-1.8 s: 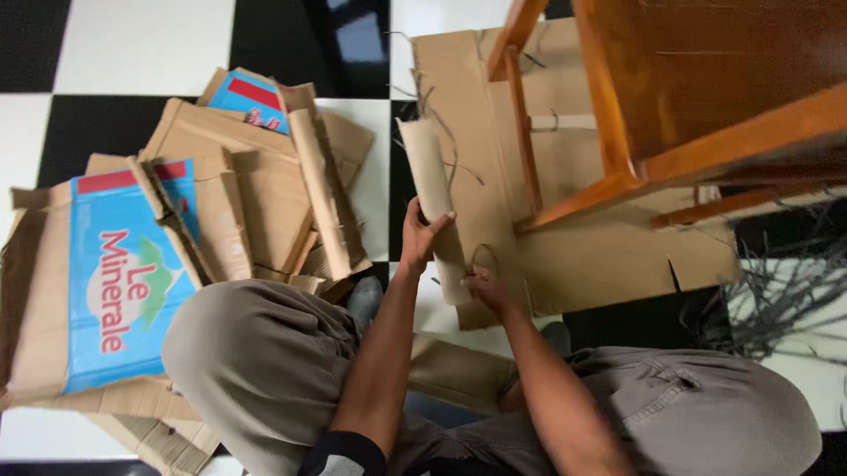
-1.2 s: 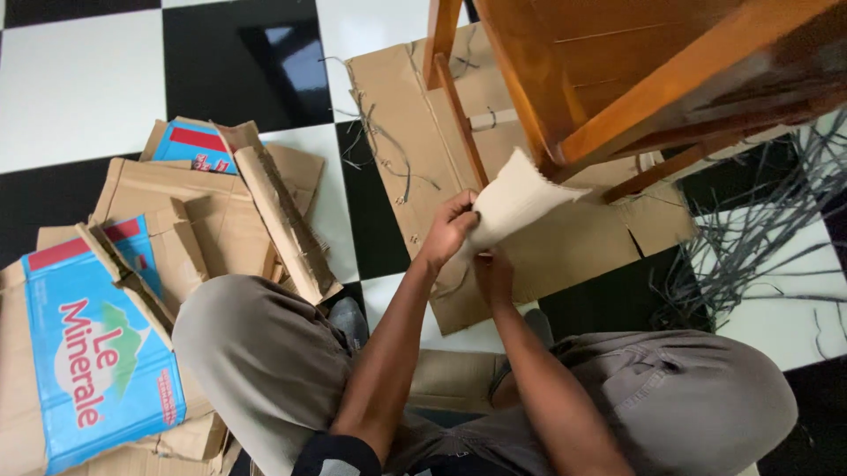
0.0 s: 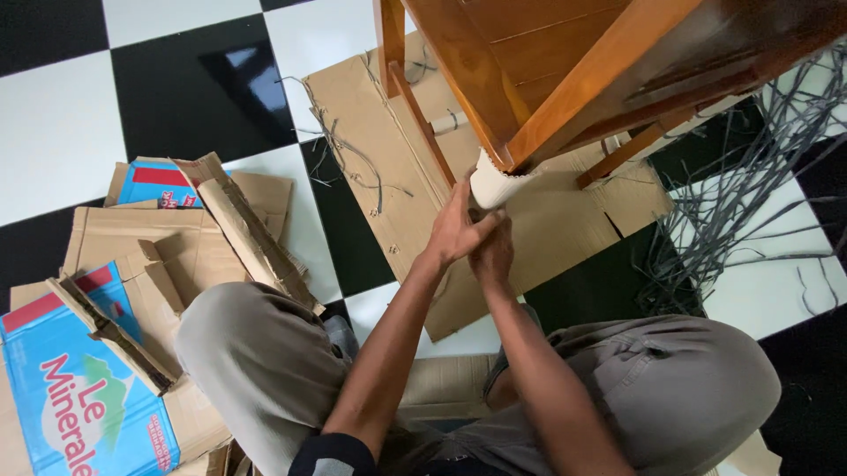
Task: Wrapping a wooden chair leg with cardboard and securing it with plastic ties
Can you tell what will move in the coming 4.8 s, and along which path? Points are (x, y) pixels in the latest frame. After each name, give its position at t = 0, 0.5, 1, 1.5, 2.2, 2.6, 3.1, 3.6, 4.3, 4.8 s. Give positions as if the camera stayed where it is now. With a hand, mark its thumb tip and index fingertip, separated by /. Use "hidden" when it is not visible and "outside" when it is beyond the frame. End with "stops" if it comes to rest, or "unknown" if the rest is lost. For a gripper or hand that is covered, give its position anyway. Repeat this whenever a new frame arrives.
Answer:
rolled cardboard sleeve: (492, 189) (494, 188) (490, 190) (487, 194) (478, 199) stops
gray plastic tie: (418, 265) (418, 265) (418, 265) (418, 265) (418, 265) (418, 265) (439, 262) (441, 255) (443, 263) (474, 247)
left hand: (501, 218)/(476, 168) (505, 205)/(483, 173) (496, 210)/(477, 180) (496, 217)/(468, 183) (478, 230)/(452, 189) (406, 225)/(400, 213) (427, 269)/(415, 263) (425, 259)/(420, 260) (441, 265)/(445, 263) (449, 223)/(443, 208)
right hand: (474, 226)/(495, 203) (470, 225)/(497, 200) (472, 222)/(493, 205) (473, 230)/(496, 210) (460, 233)/(497, 210) (449, 240)/(493, 224) (464, 263)/(468, 272) (466, 264)/(469, 269) (451, 248)/(453, 249) (497, 255)/(493, 265)

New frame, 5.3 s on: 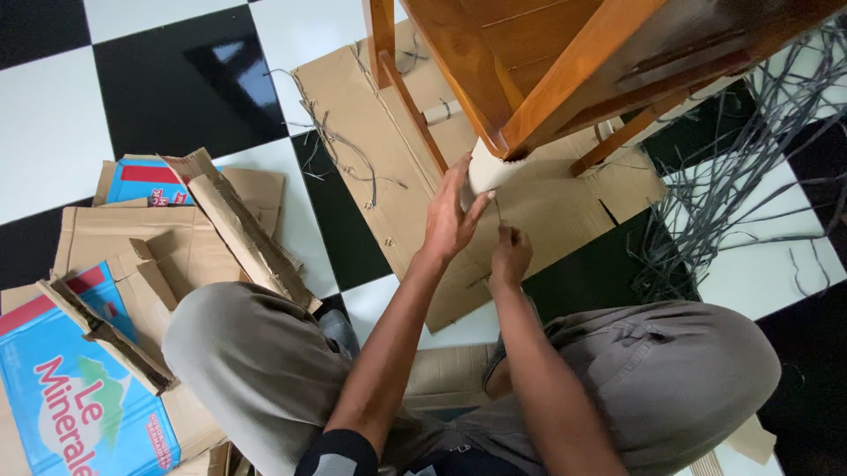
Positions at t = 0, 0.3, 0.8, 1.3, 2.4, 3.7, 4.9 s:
rolled cardboard sleeve: (487, 175) (492, 172) (497, 170) (497, 168) (493, 166) (496, 158) (496, 158)
gray plastic tie: (498, 209) (512, 193) (524, 167) (486, 186) (464, 168) (489, 169) (488, 174)
left hand: (492, 193)/(469, 151) (492, 190)/(479, 152) (495, 189)/(487, 154) (493, 193)/(493, 153) (453, 167)/(461, 169) (482, 180)/(487, 186) (491, 200)/(491, 196)
right hand: (502, 225)/(502, 231) (515, 206)/(510, 215) (529, 167)/(522, 169) (486, 178)/(504, 169) (492, 171)/(530, 171) (502, 178)/(504, 180) (485, 172)/(486, 174)

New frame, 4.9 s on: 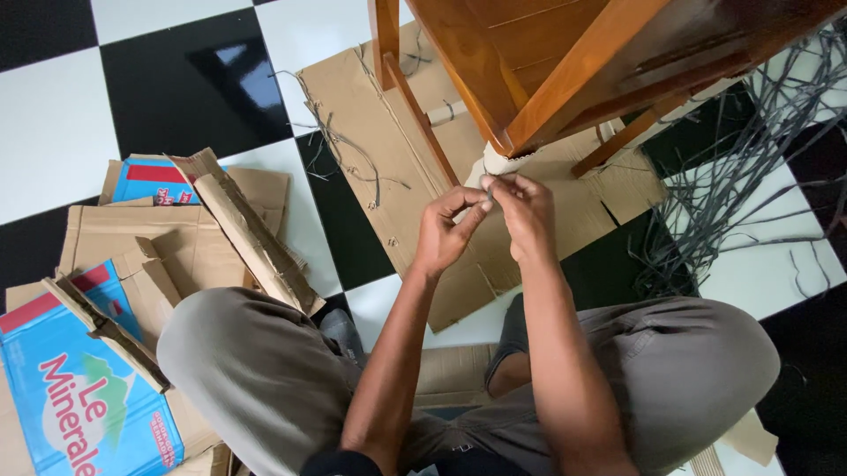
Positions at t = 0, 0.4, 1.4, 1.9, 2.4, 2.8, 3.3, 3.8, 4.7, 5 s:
left hand: (489, 207)/(489, 203) (492, 204)/(488, 189) (485, 191)/(483, 183) (485, 204)/(488, 197) (484, 189)/(485, 187) (486, 187)/(485, 195) (490, 190)/(488, 198) (490, 194)/(486, 201) (459, 172)/(479, 186) (464, 175)/(484, 180)
right hand: (484, 180)/(484, 181) (492, 187)/(492, 191) (509, 203)/(497, 193) (512, 197)/(492, 186) (512, 207)/(492, 191) (516, 217)/(496, 201) (499, 210)/(503, 201) (503, 198)/(500, 197) (496, 192)/(493, 188) (496, 191)/(495, 191)

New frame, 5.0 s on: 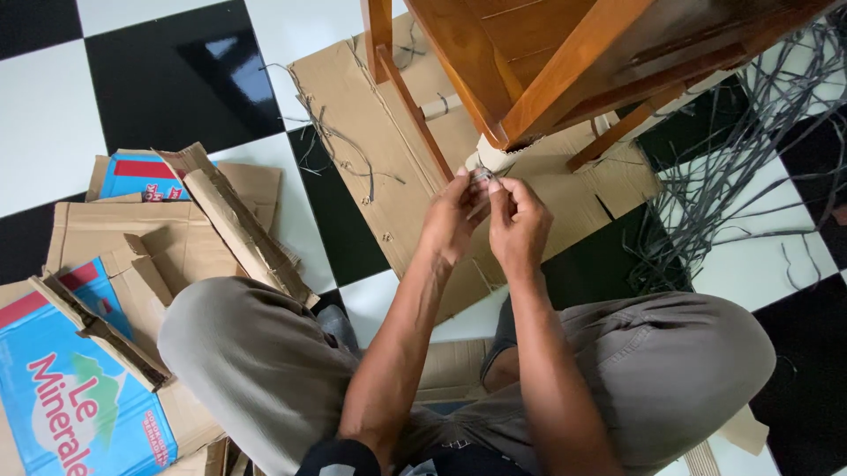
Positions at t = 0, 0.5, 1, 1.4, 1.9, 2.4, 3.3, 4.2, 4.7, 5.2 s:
left hand: (462, 170)/(481, 176) (455, 160)/(487, 172) (483, 198)/(483, 187) (477, 182)/(472, 180) (467, 166)/(466, 168) (474, 179)/(473, 179) (493, 203)/(492, 191) (471, 199)/(480, 196) (467, 175)/(473, 182) (490, 170)/(487, 180)
right hand: (494, 186)/(493, 186) (490, 183)/(489, 185) (493, 192)/(491, 192) (494, 186)/(496, 182) (512, 183)/(508, 180) (517, 191)/(516, 189) (495, 186)/(494, 184) (488, 189)/(482, 183) (491, 186)/(491, 182) (494, 187)/(494, 183)

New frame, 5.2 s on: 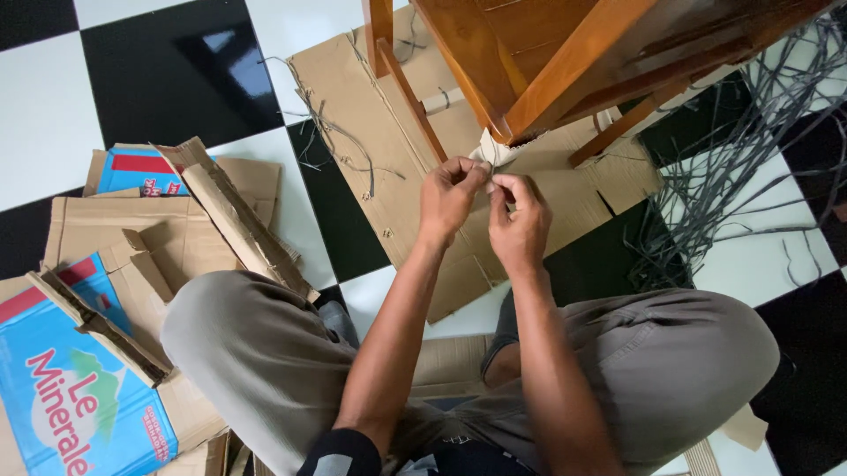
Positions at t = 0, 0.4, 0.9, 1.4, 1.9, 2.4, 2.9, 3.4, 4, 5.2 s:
gray plastic tie: (365, 153) (365, 153) (365, 153) (365, 153) (365, 153) (365, 153) (365, 153) (365, 153) (364, 134) (414, 193)
left hand: (489, 168)/(487, 178) (486, 164)/(487, 176) (485, 165)/(485, 179) (484, 178)/(481, 172) (475, 162)/(473, 171) (462, 145)/(464, 156) (458, 148)/(459, 158) (411, 193)/(409, 191) (396, 201)/(391, 181) (426, 262)/(427, 245)
right hand: (493, 185)/(493, 181) (496, 180)/(501, 178) (496, 179)/(492, 171) (490, 184)/(489, 178) (496, 179)/(496, 174) (507, 179)/(506, 176) (492, 197)/(491, 193) (444, 236)/(446, 239) (438, 251)/(439, 257) (451, 270)/(454, 267)

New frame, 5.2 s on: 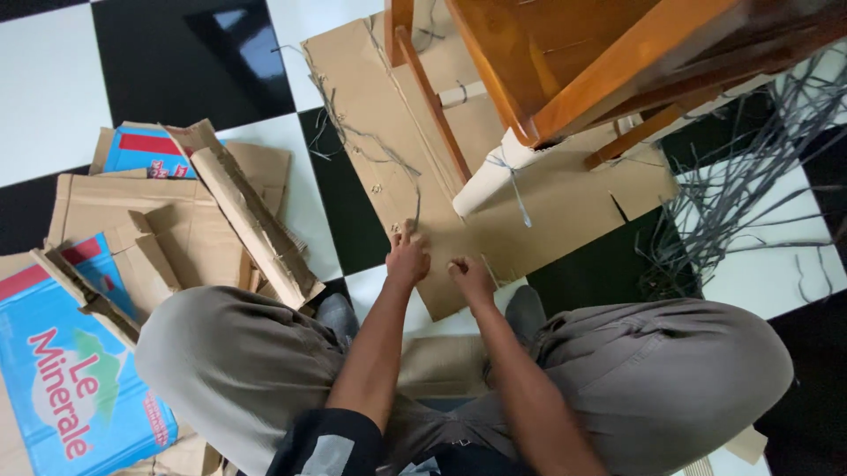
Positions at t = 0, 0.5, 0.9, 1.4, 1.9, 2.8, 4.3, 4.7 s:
gray plastic tie: (416, 189) (443, 238) (471, 248) (517, 205) (496, 157) (474, 164) (484, 214) (486, 221)
left hand: (425, 258)/(426, 241) (442, 251)/(434, 252) (456, 287)/(460, 286) (462, 228)/(452, 224) (488, 197)/(479, 165) (481, 152)/(486, 155) (484, 198)/(480, 205) (485, 205)/(481, 210)
right hand: (449, 267)/(452, 264) (455, 263)/(458, 260) (486, 242)/(488, 248) (529, 222)/(521, 227) (520, 175)/(518, 175) (497, 195)/(505, 186) (479, 219)/(472, 218) (477, 223)/(473, 225)

